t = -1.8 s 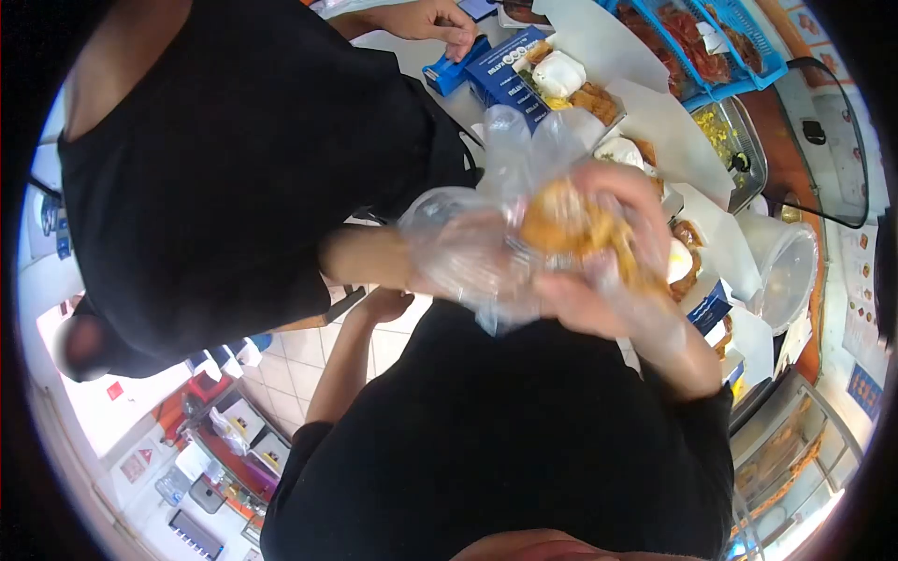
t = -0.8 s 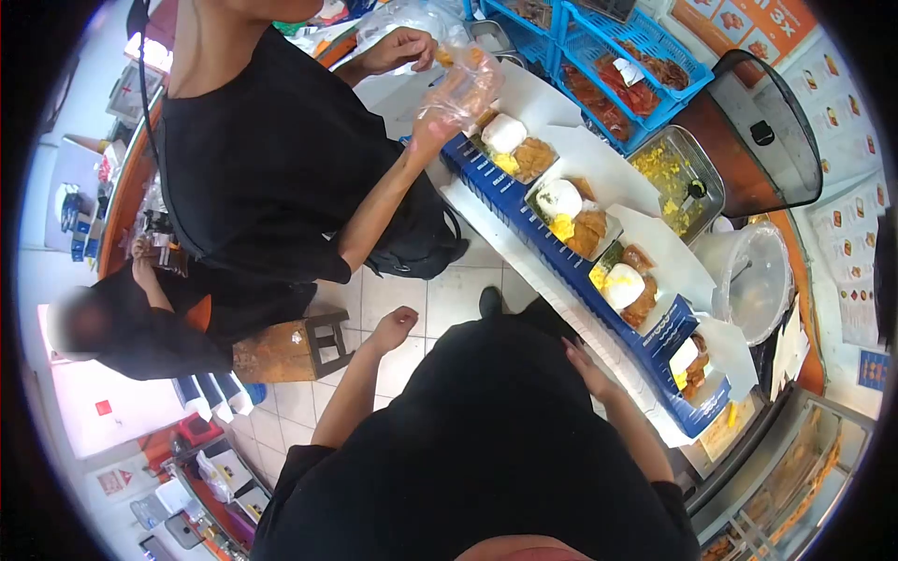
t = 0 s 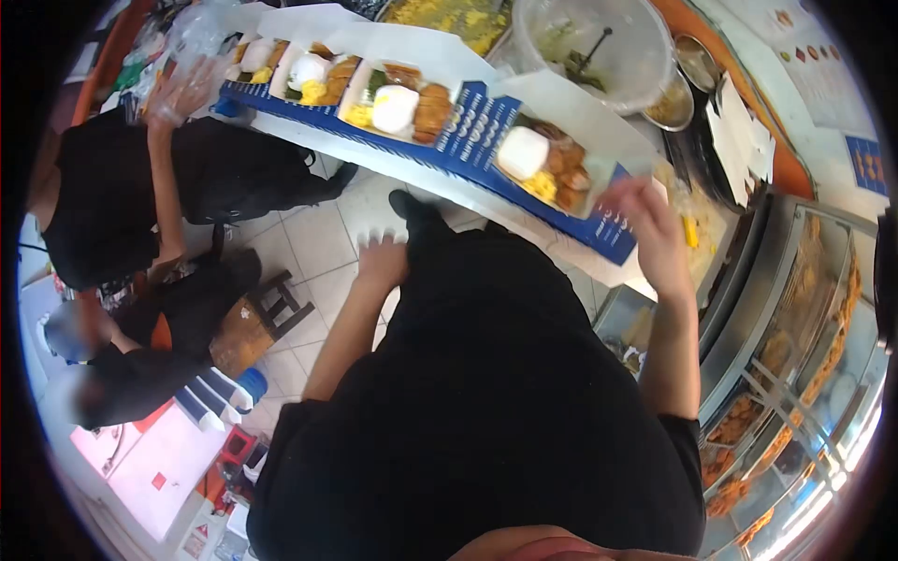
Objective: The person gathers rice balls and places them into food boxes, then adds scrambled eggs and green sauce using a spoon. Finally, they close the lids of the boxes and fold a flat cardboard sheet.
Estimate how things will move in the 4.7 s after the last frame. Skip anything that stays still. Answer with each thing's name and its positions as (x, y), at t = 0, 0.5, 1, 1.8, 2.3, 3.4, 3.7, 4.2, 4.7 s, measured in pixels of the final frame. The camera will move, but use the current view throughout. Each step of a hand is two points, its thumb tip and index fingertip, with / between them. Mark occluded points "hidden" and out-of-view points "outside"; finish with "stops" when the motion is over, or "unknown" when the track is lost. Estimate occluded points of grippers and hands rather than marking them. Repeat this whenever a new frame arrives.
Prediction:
orange and blue food box: (547, 164) (565, 164) (549, 163) (562, 168) (555, 177) (564, 180) (555, 171) (560, 155) (566, 165)
left hand: (403, 247)/(394, 238) (547, 157)/(554, 132) (534, 158)/(514, 133) (539, 159)/(511, 142) (527, 209)/(553, 164) (545, 205)/(572, 163) (535, 211)/(573, 176) (538, 188)/(570, 166) (532, 192)/(565, 173)
right hand: (624, 196)/(609, 195) (577, 203)/(580, 188) (598, 172)/(610, 158) (601, 178)/(617, 154) (565, 216)/(570, 170) (554, 213)/(564, 164) (560, 206)/(564, 163) (577, 197)/(566, 161) (561, 212)/(565, 159)

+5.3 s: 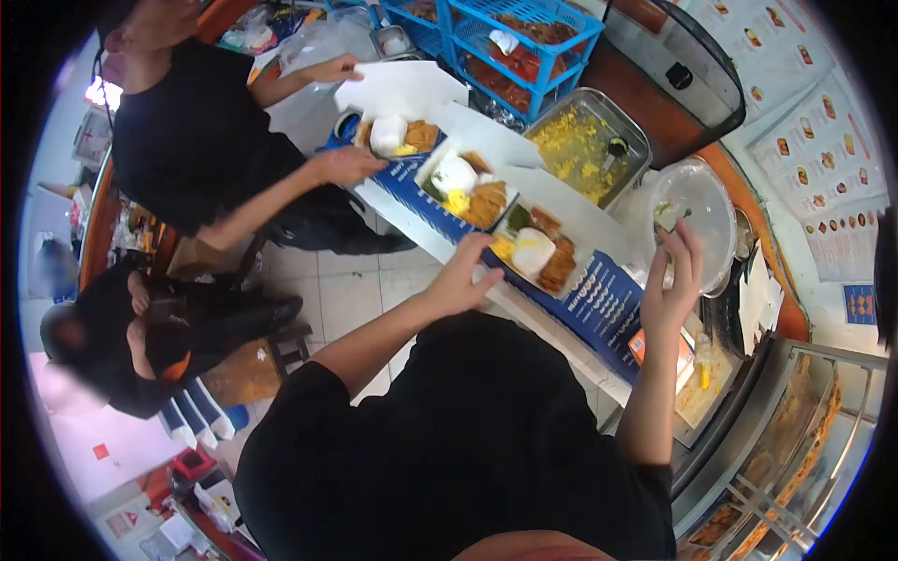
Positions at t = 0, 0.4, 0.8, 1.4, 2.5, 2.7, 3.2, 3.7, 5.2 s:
orange and blue food box: (537, 251) (554, 261) (583, 286) (581, 275) (583, 282) (581, 281) (583, 288) (584, 275) hidden
left hand: (492, 259)/(486, 234) (526, 245)/(535, 218) (552, 269)/(556, 230) (567, 259)/(550, 215) (551, 293)/(581, 272) (550, 290)/(579, 270) (551, 286)/(578, 272) (543, 286)/(563, 266) (515, 557)/(518, 553)
right hand: (666, 245)/(669, 226) (559, 260)/(580, 250) (606, 297)/(616, 294) (616, 283)/(629, 280) (579, 307)/(587, 271) (581, 307)/(586, 267) (577, 309)/(582, 274) (576, 316)/(588, 275) (346, 496)/(343, 490)

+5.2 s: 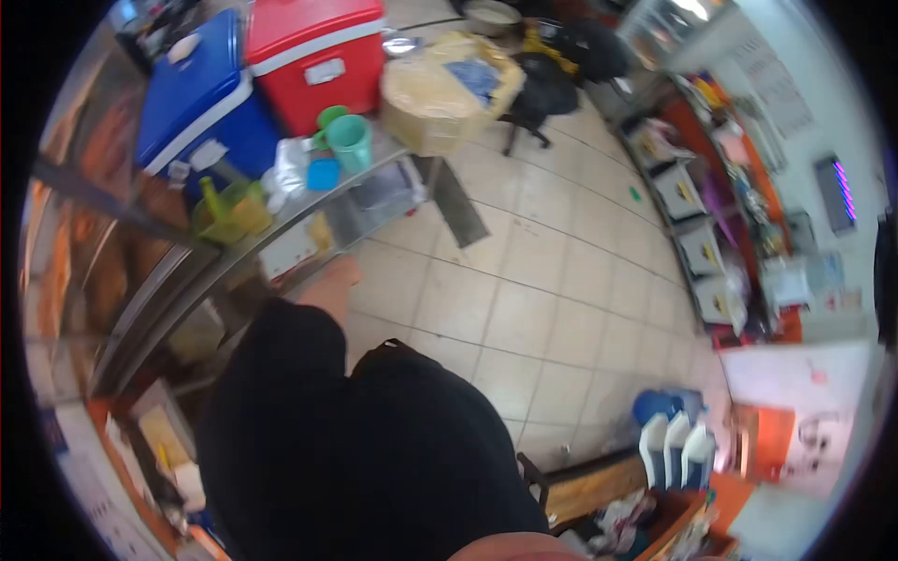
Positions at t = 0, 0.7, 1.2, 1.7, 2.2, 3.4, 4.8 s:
left hand: (355, 274)/(353, 270) (521, 290)/(513, 298) (545, 169)/(537, 176) (552, 69)/(548, 73) outside (248, 11)/(240, 20) (596, 124)/(595, 129)
right hand: (509, 472)/(515, 465) (658, 171)/(656, 167) (589, 186)/(584, 188) (580, 120)/(576, 124) (518, 32)/(515, 35) (470, 34)/(459, 33) (473, 74)/(454, 87)

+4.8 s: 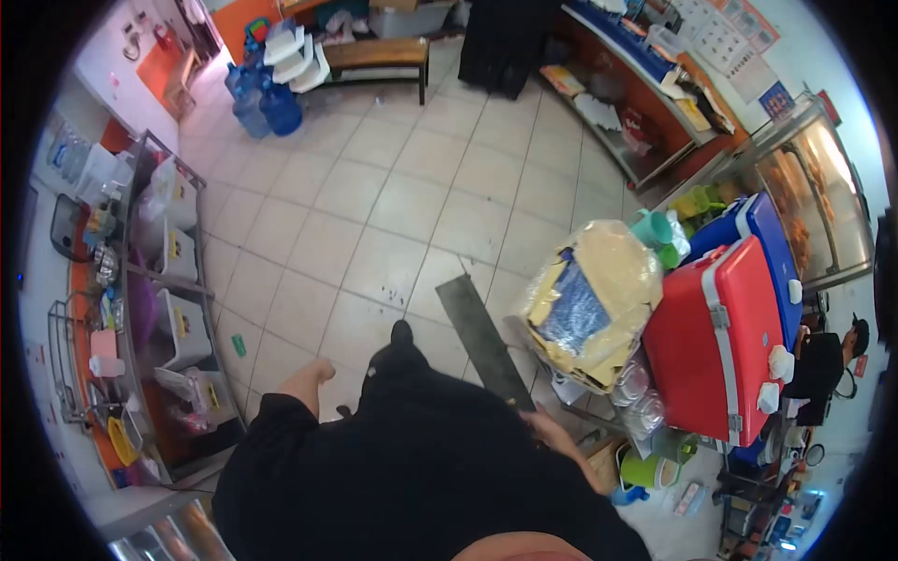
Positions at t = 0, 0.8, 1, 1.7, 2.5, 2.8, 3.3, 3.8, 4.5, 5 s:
left hand: (326, 366)/(325, 365) (309, 210)/(308, 214) (336, 204)/(336, 207) (464, 57)/(462, 61) (577, 70)/(579, 75) (568, 79)/(569, 81) stops
right hand: (521, 411)/(534, 398) (461, 213)/(464, 221) (529, 172)/(530, 179) (535, 163)/(536, 169) (588, 91)/(587, 94) (549, 62)/(549, 64) (547, 65)/(548, 69) stops

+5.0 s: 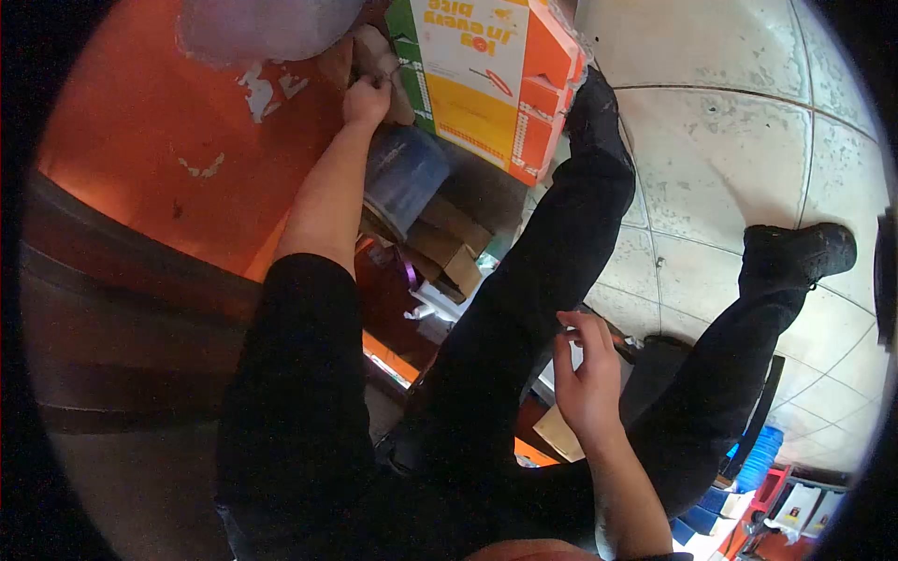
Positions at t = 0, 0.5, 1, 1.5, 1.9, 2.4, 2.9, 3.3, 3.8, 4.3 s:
flat brown cardboard sheet: hidden hidden (371, 65) (367, 98) hidden hidden hidden hidden hidden hidden
left hand: (388, 75)/(375, 74) (387, 77)/(373, 75) (382, 83)/(367, 88) (398, 122)/(396, 125) unknown
right hand: (562, 337)/(566, 316) (559, 335)/(560, 314) (560, 340)/(563, 318) (587, 382)/(590, 358) unknown

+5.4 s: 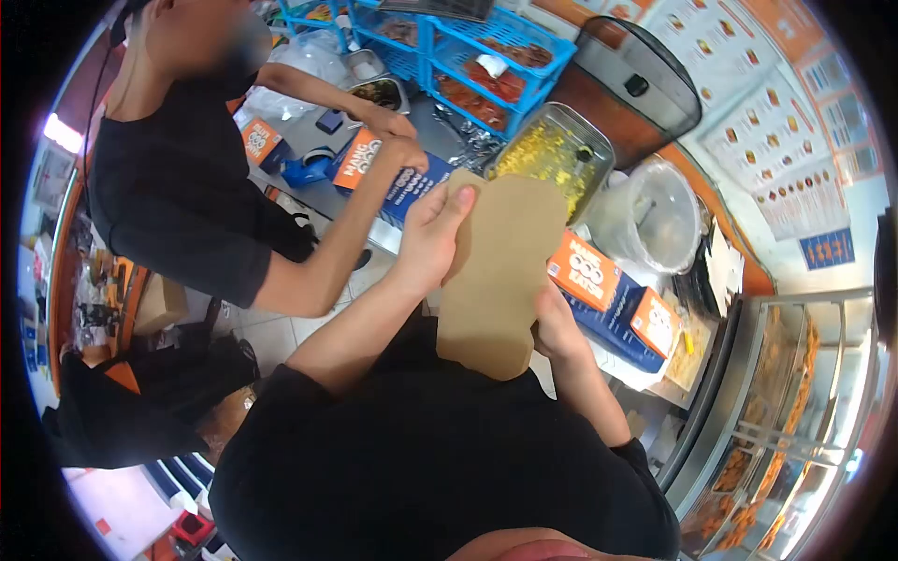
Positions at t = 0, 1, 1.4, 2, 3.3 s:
flat brown cardboard sheet: (502, 273) (495, 209) (527, 183) (545, 118) (595, 260)
left hand: (467, 184)/(490, 188) (448, 187)/(456, 173) (477, 142)/(488, 132) (490, 165)/(509, 112) (577, 202)/(584, 212)
right hand: (537, 276)/(505, 249) (543, 204)/(543, 182) (581, 170)/(565, 151) (486, 165)/(505, 143) (604, 259)/(592, 258)

